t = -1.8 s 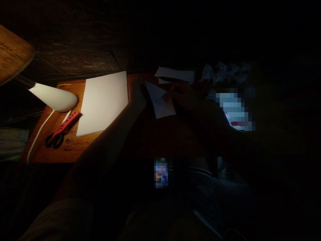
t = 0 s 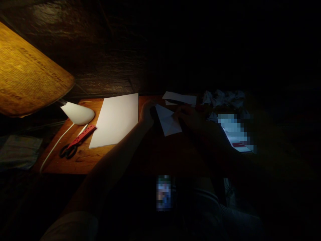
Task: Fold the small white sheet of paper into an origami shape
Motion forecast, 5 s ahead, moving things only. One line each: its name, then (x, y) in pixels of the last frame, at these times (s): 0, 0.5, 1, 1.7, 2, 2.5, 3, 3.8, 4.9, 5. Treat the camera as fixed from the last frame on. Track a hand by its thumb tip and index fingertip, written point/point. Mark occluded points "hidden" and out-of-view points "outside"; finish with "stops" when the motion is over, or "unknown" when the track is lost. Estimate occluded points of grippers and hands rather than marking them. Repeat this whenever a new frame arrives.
left hand: (156, 104)/(153, 107) (157, 104)/(154, 108) (165, 104)/(168, 101) (165, 104)/(167, 105) (171, 110)/(169, 106) (171, 114)/(169, 112) (173, 118)/(171, 109) (173, 115)/(171, 109) (172, 110)/(169, 113) (171, 109)/(170, 113)
right hand: (174, 114)/(176, 117) (172, 118)/(174, 120) (174, 110)/(177, 114) (167, 121)/(172, 109) (168, 116)/(173, 111) (172, 110)/(173, 113) (176, 112)/(177, 108) (177, 109)/(177, 104) (169, 114)/(175, 117) (170, 111)/(175, 116)

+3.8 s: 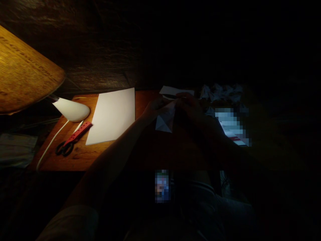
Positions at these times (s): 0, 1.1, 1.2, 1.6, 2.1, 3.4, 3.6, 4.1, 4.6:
small folded white origami paper: (166, 116) (168, 115) (169, 115) (170, 114) (172, 110) (171, 120) (171, 120) (170, 120) (167, 121)
left hand: (171, 111)/(168, 104) (170, 105)/(167, 108) (169, 104)/(168, 108) (172, 108)/(168, 109) (168, 105)/(163, 111) (169, 104)/(162, 110) (169, 103)/(162, 110) (169, 101)/(160, 110) (167, 97)/(159, 109)
right hand: (174, 104)/(175, 98) (167, 109)/(173, 112) (167, 106)/(173, 111) (170, 102)/(174, 112) (171, 102)/(178, 108) (168, 113)/(174, 115) (168, 112)/(174, 115) (168, 114)/(173, 115) (164, 115)/(171, 117)

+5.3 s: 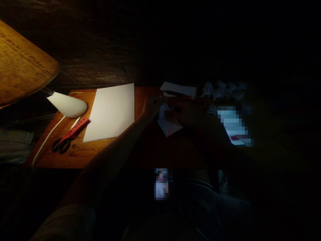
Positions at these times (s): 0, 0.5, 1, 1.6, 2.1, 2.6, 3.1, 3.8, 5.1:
small folded white origami paper: (168, 120) (168, 121) (168, 121) (168, 120) (169, 119) (170, 117) (171, 117) (171, 116) (175, 112)
left hand: (170, 96)/(157, 107) (172, 97)/(158, 108) (171, 97)/(159, 109) (168, 93)/(160, 106) (167, 92)/(162, 104) (167, 92)/(159, 105) (172, 96)/(161, 107) (171, 99)/(163, 108) (173, 103)/(164, 110)
right hand: (164, 112)/(170, 114) (163, 113)/(169, 114) (163, 114)/(170, 116) (166, 114)/(171, 117) (165, 112)/(173, 116) (164, 110)/(173, 113) (165, 106)/(175, 111) (171, 103)/(174, 108) (172, 103)/(179, 107)

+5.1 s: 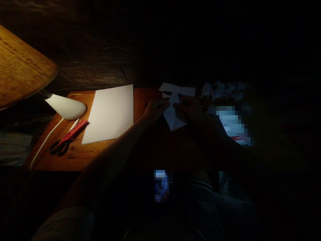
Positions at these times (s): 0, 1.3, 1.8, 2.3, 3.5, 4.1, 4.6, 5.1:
small folded white origami paper: (174, 113) (173, 114) (172, 119) (172, 120) (171, 122) (171, 121) (172, 114) (175, 107)
left hand: (172, 103)/(163, 111) (170, 104)/(163, 110) (174, 110)/(164, 113) (174, 110)/(166, 115) (175, 111)/(163, 114) (173, 112)/(162, 114) (171, 105)/(162, 110) (172, 102)/(163, 107)
right hand: (171, 104)/(178, 107) (171, 105)/(177, 107) (169, 107)/(172, 107) (166, 109)/(174, 108) (173, 97)/(184, 105) (175, 94)/(185, 104) (169, 100)/(176, 106) (170, 103)/(174, 104)

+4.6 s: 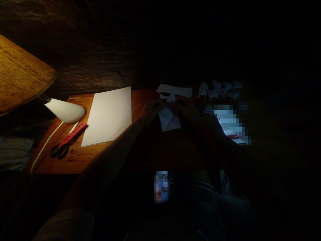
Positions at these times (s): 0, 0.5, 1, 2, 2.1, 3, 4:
small folded white origami paper: (170, 115) (172, 108) (171, 105) (171, 104) (171, 104) (168, 108) (169, 116)
left hand: (168, 106)/(160, 111) (169, 103)/(160, 109) (166, 99)/(158, 106) (164, 101)/(157, 106) (164, 101)/(157, 106) (162, 100)/(155, 107) (168, 103)/(157, 108)
right hand: (166, 102)/(173, 107) (167, 104)/(171, 105) (173, 101)/(179, 106) (174, 99)/(179, 105) (173, 99)/(179, 105) (171, 101)/(175, 107) (165, 109)/(173, 113)

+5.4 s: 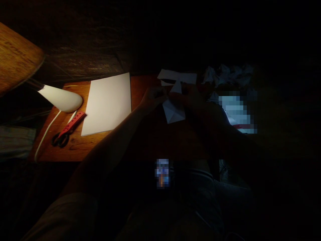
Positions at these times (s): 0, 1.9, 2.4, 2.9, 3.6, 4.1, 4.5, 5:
small folded white origami paper: (174, 104) (171, 105) (169, 105) (169, 105) (170, 104) (170, 104) (170, 105) (171, 91)
left hand: (171, 99)/(163, 100) (168, 96)/(159, 99) (167, 95)/(158, 98) (167, 94)/(158, 98) (165, 94)/(157, 98) (169, 93)/(159, 96) (171, 93)/(162, 98) (167, 90)/(163, 86)
right hand: (168, 94)/(171, 93) (180, 83)/(185, 90) unknown

